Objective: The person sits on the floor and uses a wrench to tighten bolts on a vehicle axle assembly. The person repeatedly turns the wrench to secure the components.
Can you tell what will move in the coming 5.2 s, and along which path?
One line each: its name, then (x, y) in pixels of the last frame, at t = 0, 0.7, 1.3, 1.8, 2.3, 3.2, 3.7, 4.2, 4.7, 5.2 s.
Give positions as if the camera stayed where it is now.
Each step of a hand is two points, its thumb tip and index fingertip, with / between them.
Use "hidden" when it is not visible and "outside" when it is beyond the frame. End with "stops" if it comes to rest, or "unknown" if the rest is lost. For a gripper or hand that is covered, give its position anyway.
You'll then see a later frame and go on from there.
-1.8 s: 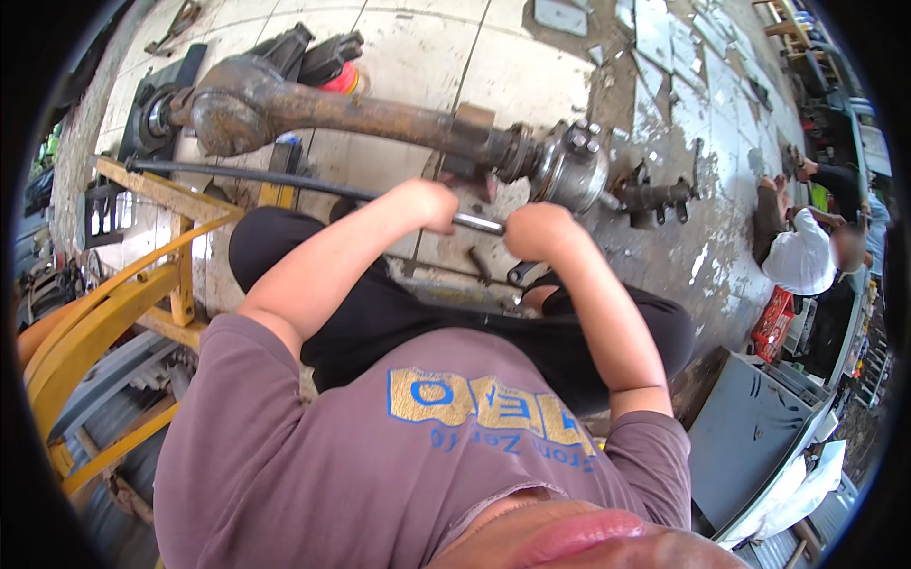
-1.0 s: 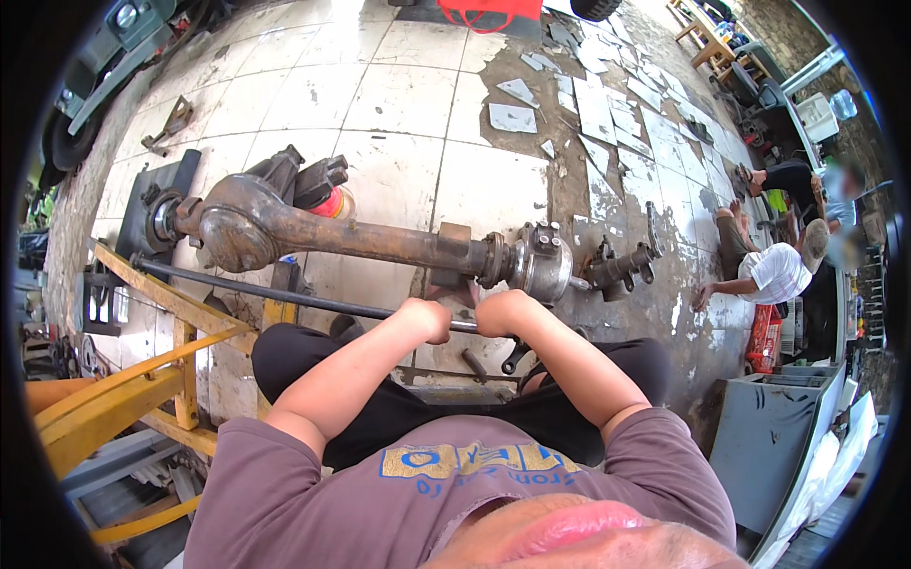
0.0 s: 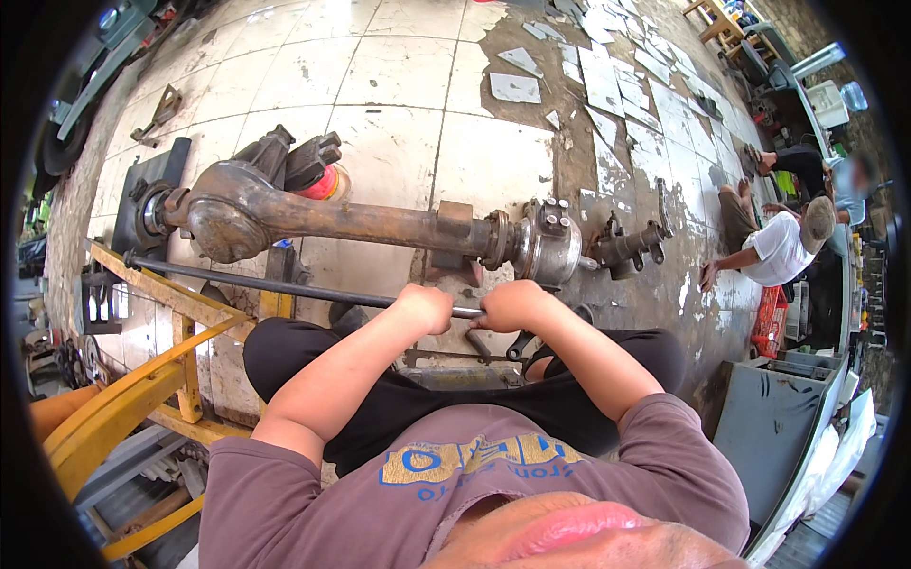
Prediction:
right hand: (475, 328)/(500, 317) (490, 336)/(498, 317) (495, 336)/(495, 316) (498, 336)/(496, 316) (497, 338)/(494, 315) (501, 338)/(484, 314) (501, 343)/(497, 321) (504, 334)/(497, 318) stops

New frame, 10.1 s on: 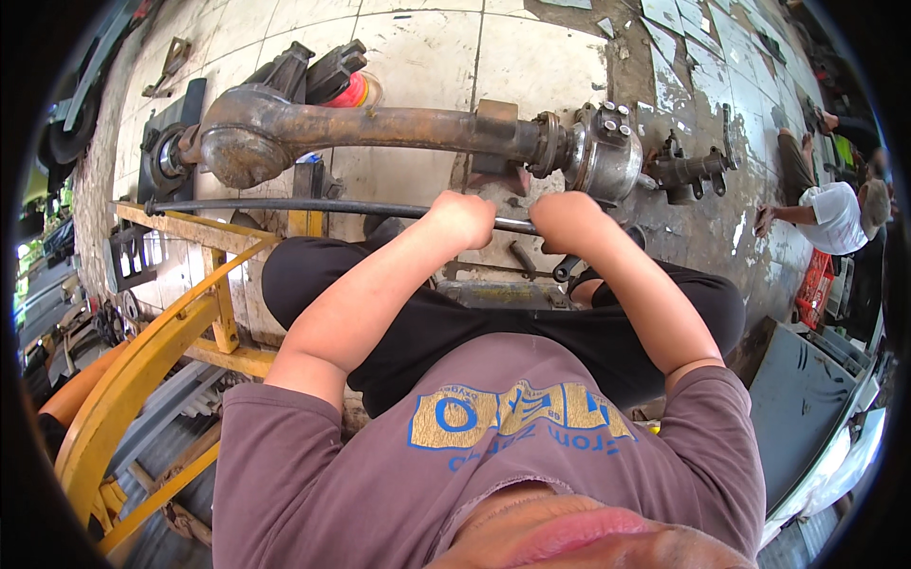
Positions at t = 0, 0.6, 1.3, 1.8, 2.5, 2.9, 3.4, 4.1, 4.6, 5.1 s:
right hand: (556, 243)/(554, 231) (560, 226)/(552, 225) (571, 226)/(553, 222) (546, 228)/(549, 226) (554, 241)/(528, 217) (549, 241)/(524, 215) (529, 236)/(523, 214) (522, 236)/(521, 217) (519, 235)/(519, 217) (515, 232)/(522, 219)

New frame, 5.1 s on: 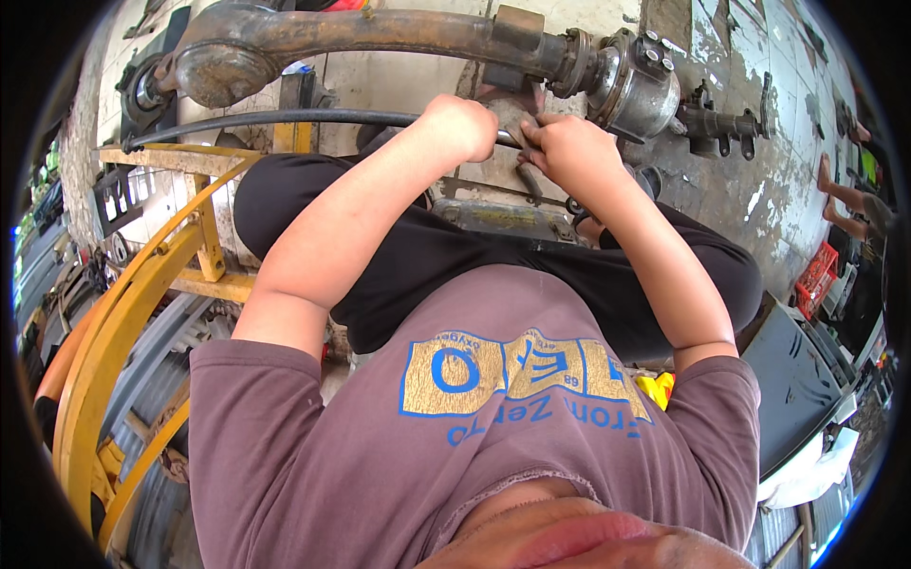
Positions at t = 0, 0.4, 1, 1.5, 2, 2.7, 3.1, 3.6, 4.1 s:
brown sandpaper piece: (525, 138) (523, 135) (530, 143) (576, 190) (579, 201) (572, 194) (535, 131) stops

